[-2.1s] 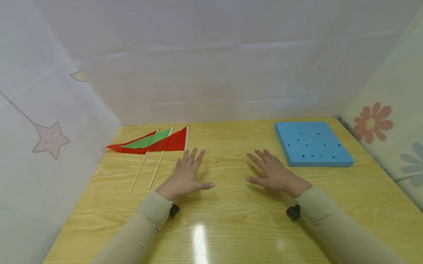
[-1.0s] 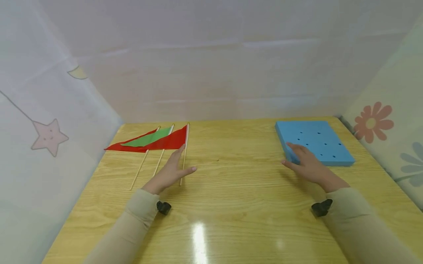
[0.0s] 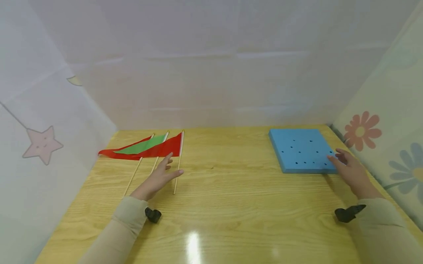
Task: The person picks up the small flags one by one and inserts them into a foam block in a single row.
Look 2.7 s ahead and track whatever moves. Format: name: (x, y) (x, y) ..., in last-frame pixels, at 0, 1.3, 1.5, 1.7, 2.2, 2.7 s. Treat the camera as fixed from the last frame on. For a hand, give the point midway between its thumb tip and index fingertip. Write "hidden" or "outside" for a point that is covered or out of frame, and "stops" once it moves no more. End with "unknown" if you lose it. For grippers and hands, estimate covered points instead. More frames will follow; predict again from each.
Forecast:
right hand: (339, 152) (349, 162) (348, 162) (346, 162) (342, 164) (339, 165)

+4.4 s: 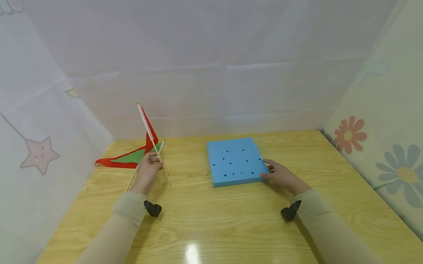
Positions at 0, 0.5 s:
blue foam block with holes: (236, 161) (226, 162)
right hand: (267, 168) (256, 169)

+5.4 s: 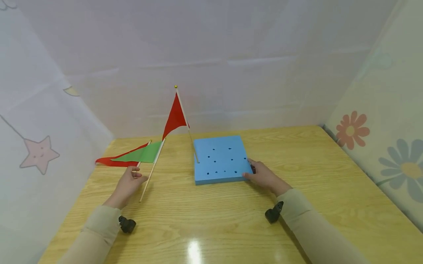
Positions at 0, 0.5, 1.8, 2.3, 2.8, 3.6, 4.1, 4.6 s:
green pennant flag on a stick: (145, 154) (145, 154) (140, 155) (151, 150) (157, 129) (171, 113) (176, 113) (186, 113)
left hand: (147, 173) (147, 180) (149, 181) (160, 174) (166, 165) (189, 155) (201, 154) (209, 152)

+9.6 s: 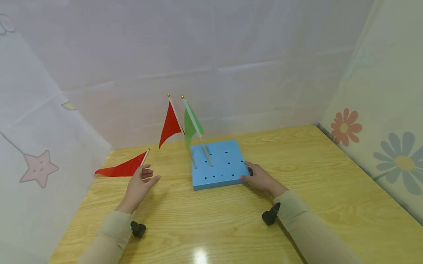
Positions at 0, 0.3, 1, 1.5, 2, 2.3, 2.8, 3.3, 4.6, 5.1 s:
red pennant flag on a stick: (128, 168) (128, 168) (128, 168) (128, 168) (128, 168) (128, 167) (127, 169) hidden (154, 141) (157, 129)
left hand: (158, 171) (147, 175) (132, 184) (127, 188) (129, 193) (129, 195) (128, 197) unknown

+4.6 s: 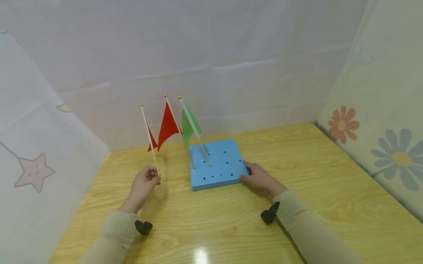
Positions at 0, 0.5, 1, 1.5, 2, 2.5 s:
red pennant flag on a stick: (152, 142) (155, 130) (158, 119) (171, 113) (182, 107) (196, 110)
left hand: (163, 175) (176, 167) (188, 159) (201, 151) (211, 148) (223, 148)

